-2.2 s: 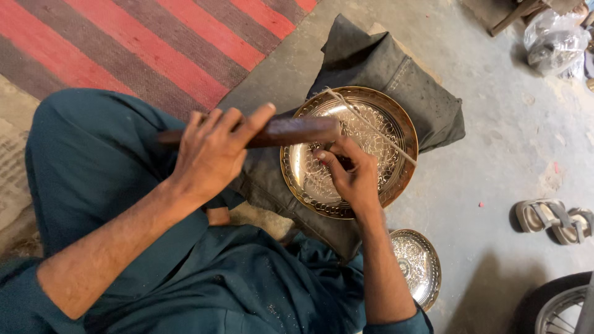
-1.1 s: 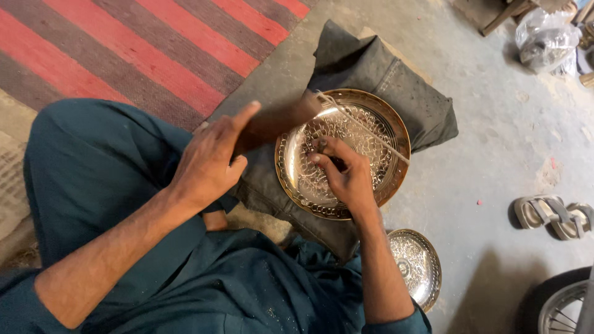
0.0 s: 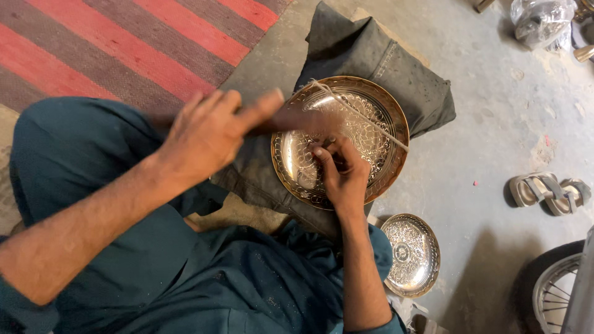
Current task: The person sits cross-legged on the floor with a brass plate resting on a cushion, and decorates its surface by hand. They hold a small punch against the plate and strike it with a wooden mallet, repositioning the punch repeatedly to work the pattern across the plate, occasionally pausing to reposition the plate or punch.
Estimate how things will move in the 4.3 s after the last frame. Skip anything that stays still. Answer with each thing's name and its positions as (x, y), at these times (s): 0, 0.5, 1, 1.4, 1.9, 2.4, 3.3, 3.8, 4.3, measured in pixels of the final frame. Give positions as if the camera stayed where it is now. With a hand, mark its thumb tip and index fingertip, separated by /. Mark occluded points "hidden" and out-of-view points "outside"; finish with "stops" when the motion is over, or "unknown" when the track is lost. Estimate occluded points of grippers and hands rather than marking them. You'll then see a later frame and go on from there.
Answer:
dark wooden mallet stick: (246, 121) (249, 118) (251, 130) (246, 112) (242, 101) (251, 119) (260, 109) (237, 111) (259, 107)
small metal punch: (327, 145) (362, 149) (325, 152) (326, 151) (324, 155) (320, 148) stops
left hand: (236, 117)/(281, 91) (230, 143)/(265, 92) (232, 158)/(259, 106) (235, 124)/(281, 89) (236, 123)/(286, 92) (233, 145)/(264, 92) (242, 131)/(275, 83) (235, 123)/(269, 94) (240, 127)/(269, 81)
right hand: (319, 150)/(324, 137) (353, 148)/(357, 142) (315, 157)/(320, 144) (315, 156)/(323, 142) (312, 158)/(319, 152) (312, 153)/(320, 139) stops

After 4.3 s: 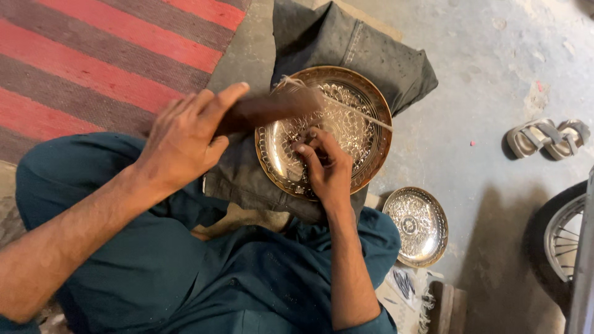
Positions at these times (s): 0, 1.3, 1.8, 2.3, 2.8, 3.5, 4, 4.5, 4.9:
dark wooden mallet stick: (237, 115) (213, 203) (212, 249) (212, 249) (212, 249) (228, 175) (247, 136) (231, 140) (231, 139)
small metal punch: (309, 139) (379, 152) (381, 173) (409, 140) (341, 151) (318, 151) stops
left hand: (224, 135)/(243, 86) (206, 234)/(204, 182) (246, 149)/(240, 132) (260, 133)/(256, 131) (223, 208)/(217, 190) (225, 199)/(228, 158) (238, 162)/(255, 106) (229, 144)/(260, 109) (229, 145)/(258, 109)
right hand: (301, 145)/(305, 132) (376, 152)/(383, 146) (377, 169)/(387, 166) (405, 135)/(417, 134) (336, 154)/(339, 143) (311, 161)/(316, 143) stops

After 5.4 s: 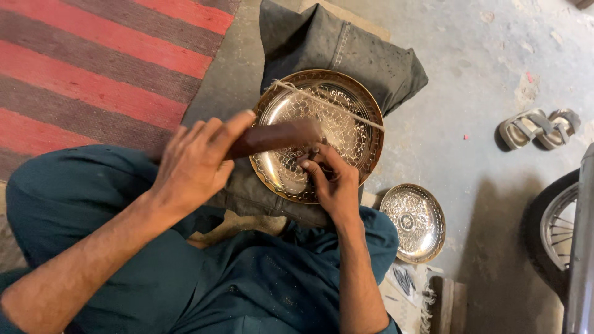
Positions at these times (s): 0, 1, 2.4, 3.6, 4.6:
dark wooden mallet stick: (237, 144) (212, 143) (219, 109) (220, 261) (220, 261)
small metal punch: (311, 155) (311, 153) (320, 162) (382, 183) (421, 131)
left hand: (227, 156)/(247, 112) (212, 147)/(245, 113) (240, 117)/(272, 95) (259, 174)/(246, 153) (257, 167)/(246, 144)
right hand: (305, 162)/(309, 143) (306, 162)/(311, 144) (312, 163)/(319, 155) (379, 179)/(385, 176) (417, 127)/(423, 125)

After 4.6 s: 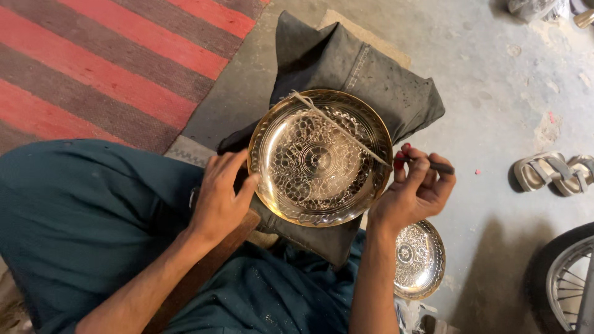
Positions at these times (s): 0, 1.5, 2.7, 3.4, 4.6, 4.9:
dark wooden mallet stick: (204, 271) (205, 270) (216, 163) (207, 166) (215, 151) (205, 164)
small metal punch: (429, 164) (302, 155) (300, 153) stops
left hand: (255, 177)/(248, 152) (221, 287)/(208, 245) (213, 173)/(231, 130) (215, 171)/(227, 126) (212, 172)/(225, 128) (208, 168)/(228, 128)
right hand: (425, 159)/(432, 157) (297, 166)/(297, 149) (295, 164)/(293, 152) (295, 161)/(297, 150) (295, 163)/(293, 149) (295, 164)/(293, 152)

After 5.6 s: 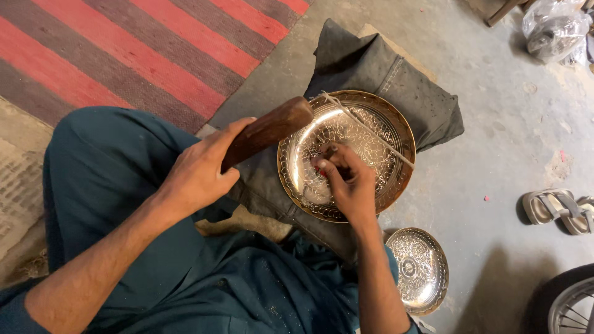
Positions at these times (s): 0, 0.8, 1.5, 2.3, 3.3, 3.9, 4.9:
dark wooden mallet stick: (245, 144) (246, 130) (250, 147) (259, 130) (258, 129) (259, 125) (251, 125)
left hand: (236, 169)/(250, 116) (240, 128)/(284, 108) (235, 176)/(261, 123) (246, 149)/(274, 100) (243, 145)/(271, 104) (244, 145)/(271, 106) (238, 149)/(259, 102)
right hand: (321, 164)/(324, 146) (318, 165)/(323, 158) (318, 165)/(322, 153) (314, 166)/(322, 153) (316, 165)/(323, 148) (315, 167)/(322, 149) (326, 168)/(329, 157)

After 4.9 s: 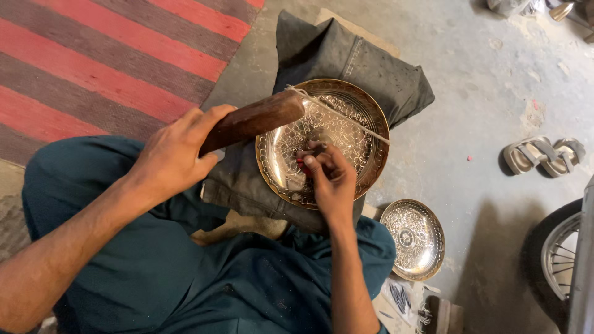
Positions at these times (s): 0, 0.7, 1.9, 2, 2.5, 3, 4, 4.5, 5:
dark wooden mallet stick: (226, 131) (233, 113) (208, 254) (208, 254) (208, 254) (208, 254) (233, 156) (250, 148) (236, 148)
small metal punch: (316, 153) (315, 164) (384, 180) (379, 177) (387, 147) (326, 166) (319, 163) stops
left hand: (219, 156)/(230, 106) (234, 131)/(280, 96) (222, 230)/(213, 201) (228, 183)/(222, 165) (256, 152)/(249, 152) (225, 235)/(215, 209) (222, 175)/(243, 129) (231, 161)/(263, 124) (230, 158)/(259, 123)
right hand: (308, 158)/(310, 147) (306, 165)/(310, 157) (379, 176)/(387, 175) (372, 171)/(380, 168) (379, 140)/(387, 136) (321, 173)/(321, 163) (311, 171)/(318, 155) (311, 173)/(316, 166) (312, 173)/(318, 156)

